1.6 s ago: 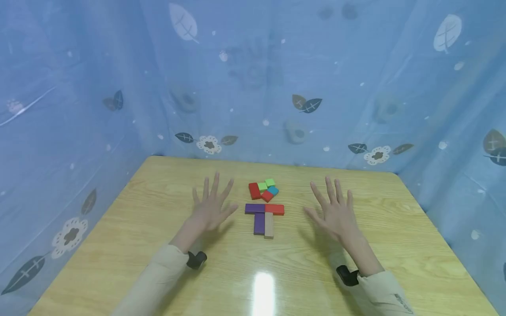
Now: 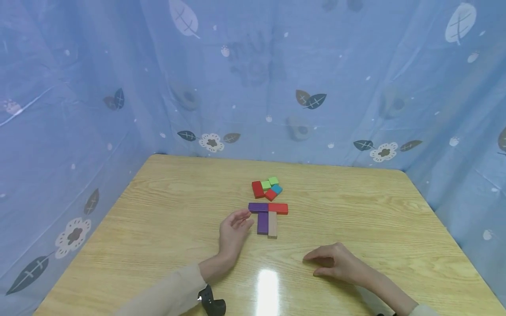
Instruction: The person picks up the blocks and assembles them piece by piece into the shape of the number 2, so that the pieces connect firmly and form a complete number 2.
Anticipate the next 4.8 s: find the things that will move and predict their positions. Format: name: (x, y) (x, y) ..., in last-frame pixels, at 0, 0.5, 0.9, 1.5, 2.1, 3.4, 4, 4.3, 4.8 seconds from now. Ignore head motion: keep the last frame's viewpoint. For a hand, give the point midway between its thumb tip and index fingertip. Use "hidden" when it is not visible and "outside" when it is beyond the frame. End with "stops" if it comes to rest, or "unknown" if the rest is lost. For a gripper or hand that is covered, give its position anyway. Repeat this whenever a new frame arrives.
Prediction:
purple rectangular block: (263, 223) (263, 223) (263, 223) (263, 222) (260, 221) (251, 230) (259, 246) (262, 248) (272, 258)
left hand: (252, 217) (256, 217) (260, 216) (263, 220) (262, 221) (252, 231) (260, 248) (264, 251) (274, 260)

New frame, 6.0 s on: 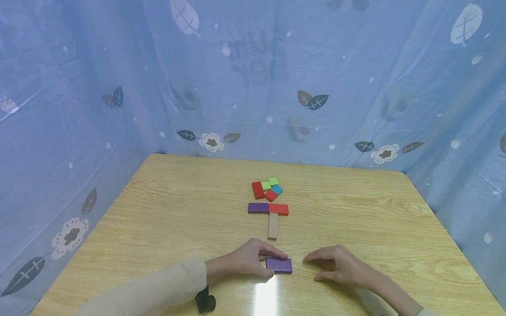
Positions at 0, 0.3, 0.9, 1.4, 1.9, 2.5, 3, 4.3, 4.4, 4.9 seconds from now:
plain wooden rectangular block: (273, 226) (273, 226) (273, 226) (273, 226) (273, 226) (272, 226) (273, 227) (309, 248) (310, 249) (312, 262)
right hand: (312, 267) (310, 222) (286, 205) (280, 214) (276, 214) (272, 222) (273, 225) (314, 250) (315, 252) (318, 266)

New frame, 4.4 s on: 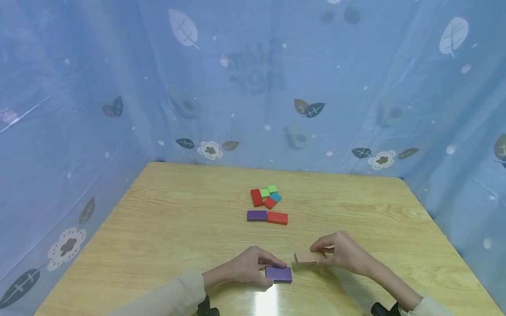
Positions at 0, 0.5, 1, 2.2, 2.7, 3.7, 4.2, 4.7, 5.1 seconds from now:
plain wooden rectangular block: (310, 257) (312, 270) (308, 278) (306, 277) stops
left hand: (280, 277) (280, 277) (281, 278) (280, 278) (280, 278) (251, 197) (249, 199) (257, 208) (260, 216)
right hand: (314, 260) (317, 274) (313, 280) (293, 281) stops

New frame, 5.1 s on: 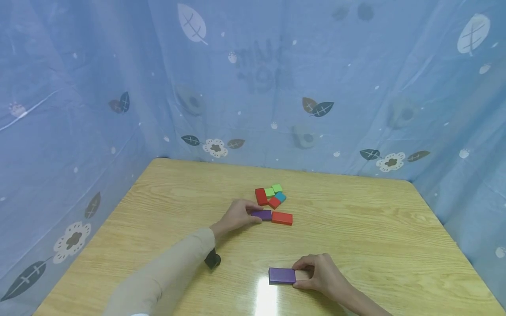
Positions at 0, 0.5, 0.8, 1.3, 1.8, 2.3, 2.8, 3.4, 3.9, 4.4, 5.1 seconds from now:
purple rectangular block: (262, 215) (257, 209) (254, 207) (259, 220) (273, 238) (282, 248) (283, 251) (282, 253) stops
left hand: (264, 216) (260, 211) (256, 208) (261, 222) (275, 240) (286, 252) (287, 257) (284, 260) (280, 260) (282, 266) (281, 268)

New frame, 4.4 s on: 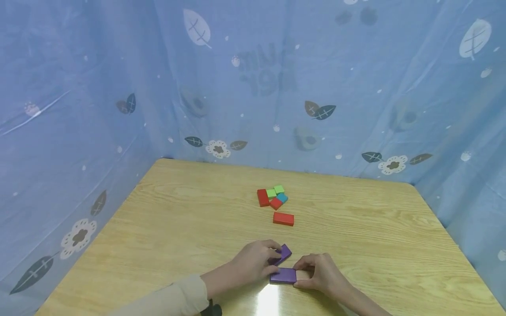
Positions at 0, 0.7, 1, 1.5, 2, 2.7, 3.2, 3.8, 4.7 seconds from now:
long red rectangular block: (284, 219) (284, 219) (284, 219) (284, 219) (283, 218) (286, 217) (298, 217) (300, 237) (297, 239)
right hand: (294, 280) (294, 281) (302, 247) (303, 206) (292, 216) (293, 218) (304, 220) (307, 238) (301, 238)

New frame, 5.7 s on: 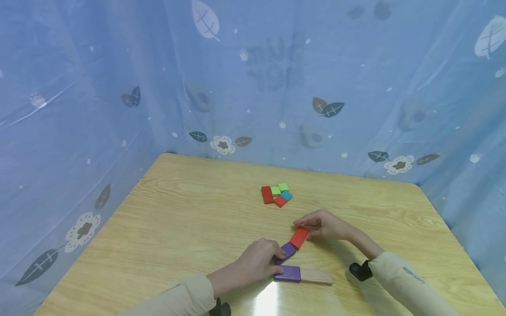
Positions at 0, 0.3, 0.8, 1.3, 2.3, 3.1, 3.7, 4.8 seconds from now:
small blue square block: (286, 196) (286, 196) (286, 196) (287, 196) (293, 191) (303, 193) (299, 206) (309, 215)
right hand: (302, 231) (310, 204) (300, 181) (288, 189) (297, 192) (306, 194) (304, 208) (313, 217)

